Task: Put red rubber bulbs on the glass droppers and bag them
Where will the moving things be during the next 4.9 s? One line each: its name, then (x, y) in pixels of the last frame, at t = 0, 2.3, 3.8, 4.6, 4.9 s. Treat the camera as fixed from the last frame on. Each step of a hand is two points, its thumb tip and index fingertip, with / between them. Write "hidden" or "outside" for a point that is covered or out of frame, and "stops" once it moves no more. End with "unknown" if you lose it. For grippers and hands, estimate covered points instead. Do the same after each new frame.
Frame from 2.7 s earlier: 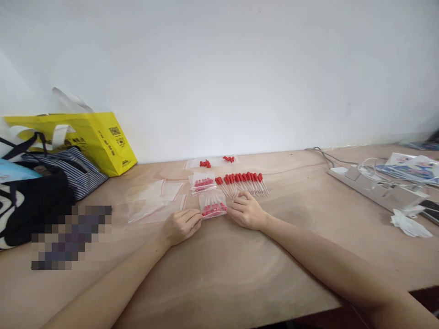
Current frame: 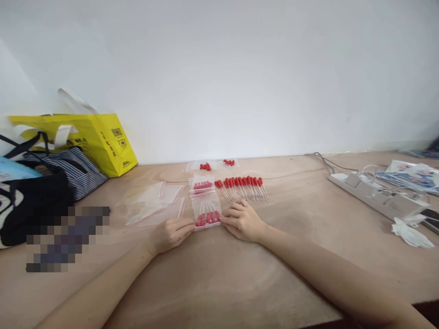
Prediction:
clear zip bag of droppers: (206, 211) (181, 186) stops
clear zip bag with red stripe: hidden (164, 195) (223, 224) stops
glass dropper with red bulb: hidden hidden hidden (253, 182) (258, 192)
left hand: (191, 229)/(198, 230) (164, 189)/(168, 190) (217, 235)/(218, 212) (217, 236)/(220, 214) (218, 235)/(220, 215)
right hand: (223, 224)/(220, 222) (226, 225)/(223, 225) (234, 223)/(229, 220) (247, 170)/(250, 174) (262, 173)/(262, 182)

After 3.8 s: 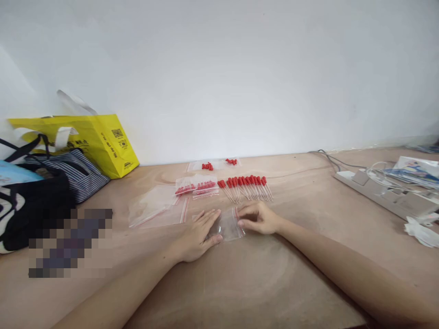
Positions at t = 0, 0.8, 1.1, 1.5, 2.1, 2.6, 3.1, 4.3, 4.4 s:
glass dropper with red bulb: hidden (257, 181) (262, 192) (242, 212) (227, 232) (222, 228) stops
glass dropper with red bulb: hidden hidden hidden hidden hidden hidden (263, 185) (238, 217) (235, 221)
left hand: (222, 236)/(222, 212) (221, 237)/(224, 215) (223, 236)/(224, 215) (226, 239)/(224, 213) (225, 241)/(225, 218) (219, 241)/(223, 221) (219, 241)/(224, 223) (219, 240)/(222, 217) (220, 241)/(222, 216)
right hand: (239, 224)/(234, 221) (251, 169)/(253, 173) (267, 172)/(266, 181) (252, 196)/(250, 201) (235, 228)/(237, 219) (239, 221)/(239, 218) (257, 176)/(259, 178) (248, 202)/(250, 206) (244, 212)/(245, 212)

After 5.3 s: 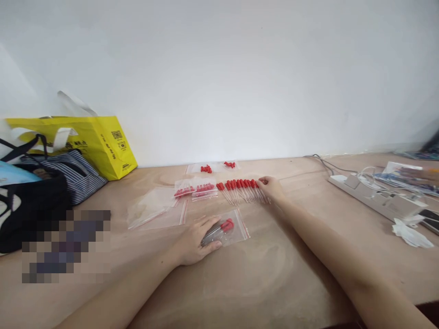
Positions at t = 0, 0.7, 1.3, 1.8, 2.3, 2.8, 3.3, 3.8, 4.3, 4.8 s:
glass dropper with red bulb: (263, 189) (262, 196) (235, 227) (226, 230) hidden hidden hidden hidden hidden hidden
glass dropper with red bulb: hidden hidden hidden hidden hidden (237, 186) (255, 209) (234, 231) (224, 233) hidden
right hand: (257, 182)/(258, 182) (266, 179)/(267, 184) (242, 222)/(245, 219) (234, 229)/(238, 227) (235, 182)/(235, 180) (233, 177)/(234, 179) (264, 195)/(263, 201) (244, 230)/(240, 228) (232, 229)/(236, 226) (237, 190)/(237, 192)

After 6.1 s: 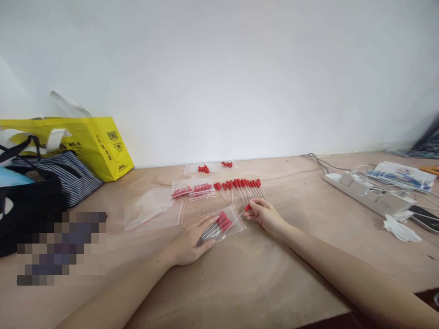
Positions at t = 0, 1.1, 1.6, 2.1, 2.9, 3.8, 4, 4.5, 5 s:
clear zip bag with red stripe: (222, 226) (221, 226) (218, 228) (212, 221) (211, 215) (209, 213) (210, 214) (210, 217) (204, 224)
glass dropper with red bulb: (240, 216) (227, 228) hidden hidden hidden hidden hidden hidden hidden
right hand: (248, 201)/(251, 204) (232, 227)/(235, 226) (241, 223)/(240, 223) (235, 229)/(227, 224) (227, 224)/(232, 228) (217, 226)/(221, 230) (222, 227)/(223, 231) (227, 224)/(228, 229) (218, 240)/(216, 238)

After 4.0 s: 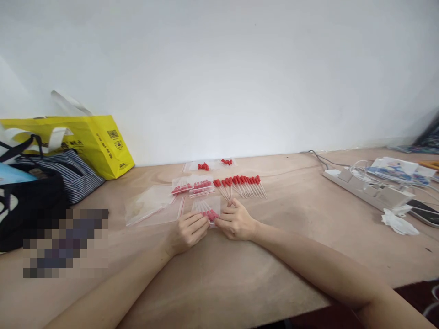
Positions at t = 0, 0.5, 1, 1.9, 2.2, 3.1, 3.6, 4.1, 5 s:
clear zip bag with red stripe: (208, 209) (207, 212) (201, 219) (177, 184) stops
clear zip bag with red stripe: hidden hidden hidden hidden (149, 209) (206, 241) (220, 228) (219, 225) (221, 220)
left hand: (207, 227)/(212, 227) (193, 229)/(193, 232) (201, 224)/(199, 217) (166, 191)/(161, 189) (148, 214)/(146, 210) (205, 260)/(213, 220) (225, 242)/(221, 207) (224, 238)/(220, 207) (220, 235)/(220, 210)
right hand: (220, 222)/(221, 226) (225, 219)/(227, 225) (217, 235)/(215, 233) (237, 226)/(231, 223) (237, 226)/(230, 222) (237, 226)/(232, 224) (237, 243)/(231, 231) (239, 256)/(224, 236) (232, 180)/(235, 183)

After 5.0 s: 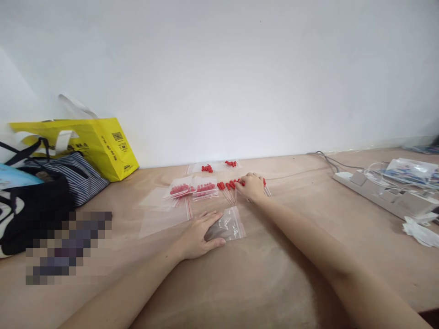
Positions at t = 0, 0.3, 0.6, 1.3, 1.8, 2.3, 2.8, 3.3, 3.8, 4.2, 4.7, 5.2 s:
clear zip bag with red stripe: (226, 226) (227, 226) (227, 225) (230, 226) (229, 225) (233, 225) stops
glass dropper with red bulb: hidden (237, 189) (238, 185) (251, 206) (235, 220) (233, 227) (230, 228) stops
glass dropper with red bulb: hidden hidden hidden hidden hidden hidden hidden (243, 185) (266, 201) (259, 211) (258, 210) (240, 231)
right hand: (237, 183)/(240, 185) (235, 184)/(239, 185) (236, 179)/(238, 184) (254, 199)/(259, 198) (239, 221)/(244, 217) (243, 223)/(242, 227) (249, 185)/(248, 187) (239, 178)/(240, 178) (271, 184)/(273, 190) (268, 192)/(269, 199) (268, 195)/(269, 202) (251, 230)/(250, 224)

